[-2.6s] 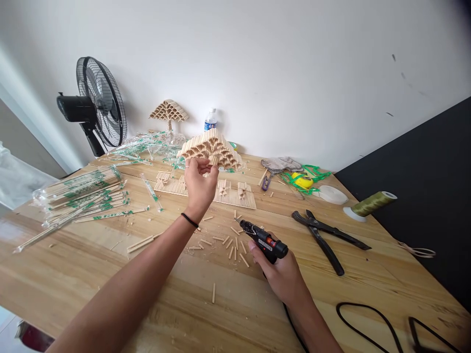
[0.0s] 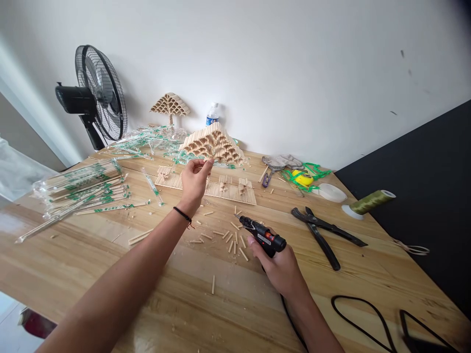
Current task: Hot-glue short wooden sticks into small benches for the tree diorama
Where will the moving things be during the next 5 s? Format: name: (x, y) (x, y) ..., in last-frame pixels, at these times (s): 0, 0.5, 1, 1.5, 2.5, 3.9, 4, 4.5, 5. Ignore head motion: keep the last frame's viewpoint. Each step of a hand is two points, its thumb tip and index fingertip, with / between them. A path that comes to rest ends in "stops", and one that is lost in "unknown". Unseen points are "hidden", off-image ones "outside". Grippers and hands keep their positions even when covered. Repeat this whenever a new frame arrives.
black hot glue gun: (264, 236) (264, 236) (264, 236) (268, 234) (282, 240) stops
small panel of short wooden sticks: (208, 161) (208, 162) (206, 164) (208, 172) (241, 207) stops
left hand: (213, 158)/(207, 165) (214, 162)/(208, 166) (206, 166)/(203, 169) (213, 176)/(207, 179) (238, 219)/(243, 206) stops
right hand: (249, 237)/(255, 247) (249, 237)/(254, 246) (250, 238)/(254, 246) (253, 235)/(256, 242) (263, 235)/(267, 246) (259, 236)/(266, 253) (259, 235)/(266, 252) stops

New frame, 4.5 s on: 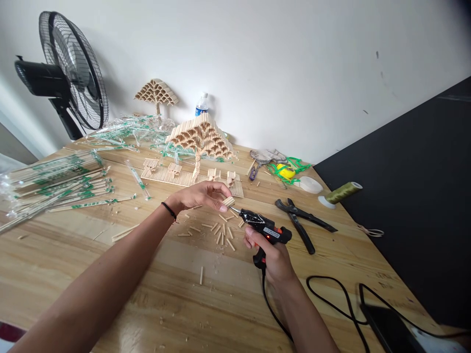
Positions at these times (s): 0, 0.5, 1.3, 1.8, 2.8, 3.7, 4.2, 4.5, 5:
small panel of short wooden sticks: (229, 201) (229, 202) (228, 204) (214, 185) (167, 142) stops
left hand: (227, 213)/(229, 201) (227, 214)/(230, 201) (225, 215)/(229, 202) (210, 194)/(214, 185) (168, 147)/(163, 148) (168, 144)/(162, 149) (161, 136)/(163, 140) (166, 142)/(164, 137) (169, 143)/(168, 136)

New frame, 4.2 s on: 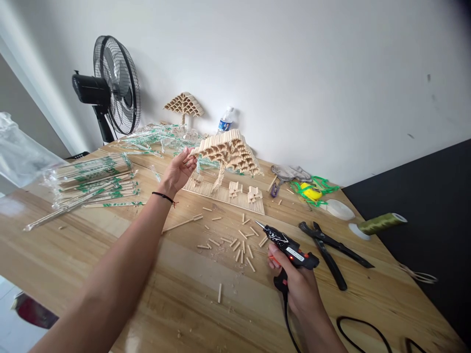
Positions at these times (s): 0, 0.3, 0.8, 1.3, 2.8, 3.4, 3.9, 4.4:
left hand: (190, 146)/(191, 149) (194, 152)/(193, 147) (197, 153)/(196, 146) (197, 154)/(196, 147) (195, 154)/(193, 140) (195, 156)/(192, 143) (195, 156)/(192, 145) (195, 157)/(192, 138)

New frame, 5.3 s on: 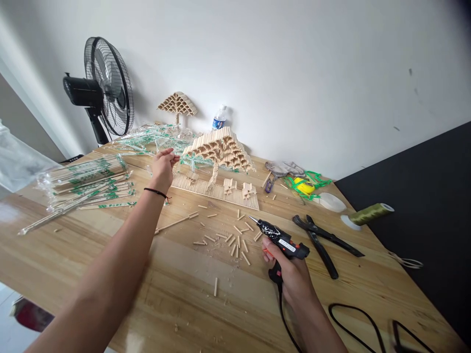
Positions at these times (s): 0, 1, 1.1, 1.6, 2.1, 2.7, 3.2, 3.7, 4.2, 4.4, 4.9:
black hot glue gun: (281, 242) (303, 249) (303, 250) (310, 254) (313, 244) (289, 229) (289, 221) (286, 220) (284, 223) (290, 224) (297, 226)
left hand: (177, 155)/(173, 150) (242, 221)/(245, 210) (242, 217)/(242, 211) (237, 220)/(237, 225) (213, 227)/(209, 236) (217, 220)/(214, 229) (216, 237)/(215, 242) (217, 254)/(219, 263) (193, 190)/(192, 191) (197, 173)/(191, 166) (206, 158)/(202, 160)
right hand: (262, 237)/(266, 249) (269, 238)/(269, 247) (268, 238)/(266, 245) (270, 242)/(267, 249) (283, 237)/(278, 244) (279, 237)/(276, 234) (275, 241)/(272, 227) (274, 239)/(268, 224) (271, 234)/(267, 230) stops

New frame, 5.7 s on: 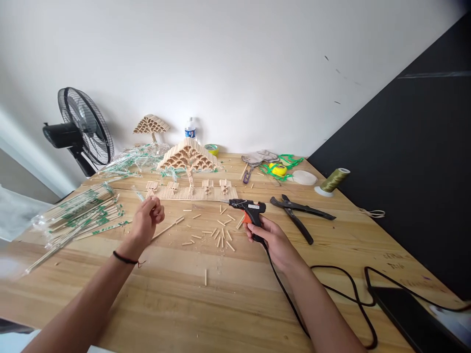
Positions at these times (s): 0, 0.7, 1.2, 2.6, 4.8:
black hot glue gun: (250, 209) (240, 214) (269, 206) (267, 217) (267, 217)
left hand: (162, 198)/(156, 210) (211, 219)/(209, 229) (200, 275)/(181, 294) (163, 299)/(161, 315) (169, 305)/(159, 331)
right hand: (246, 222)/(245, 222) (242, 232)/(238, 231) (259, 212)/(262, 213) (167, 171)/(172, 176) unknown

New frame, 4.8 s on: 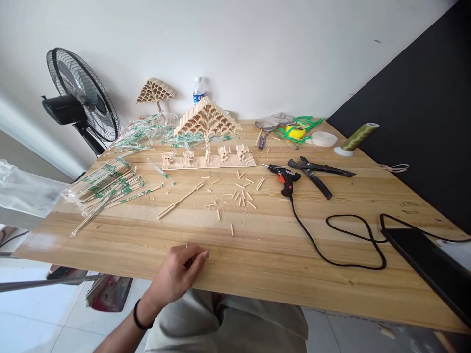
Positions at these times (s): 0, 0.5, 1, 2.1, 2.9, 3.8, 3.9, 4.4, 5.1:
left hand: (206, 251)/(200, 269) (202, 249)/(201, 267) (203, 253)/(198, 272) (213, 191)/(215, 203) (222, 206)/(232, 196) (221, 198)/(222, 205) (221, 199)/(221, 206) (226, 218)/(219, 227) (215, 193)/(216, 199)

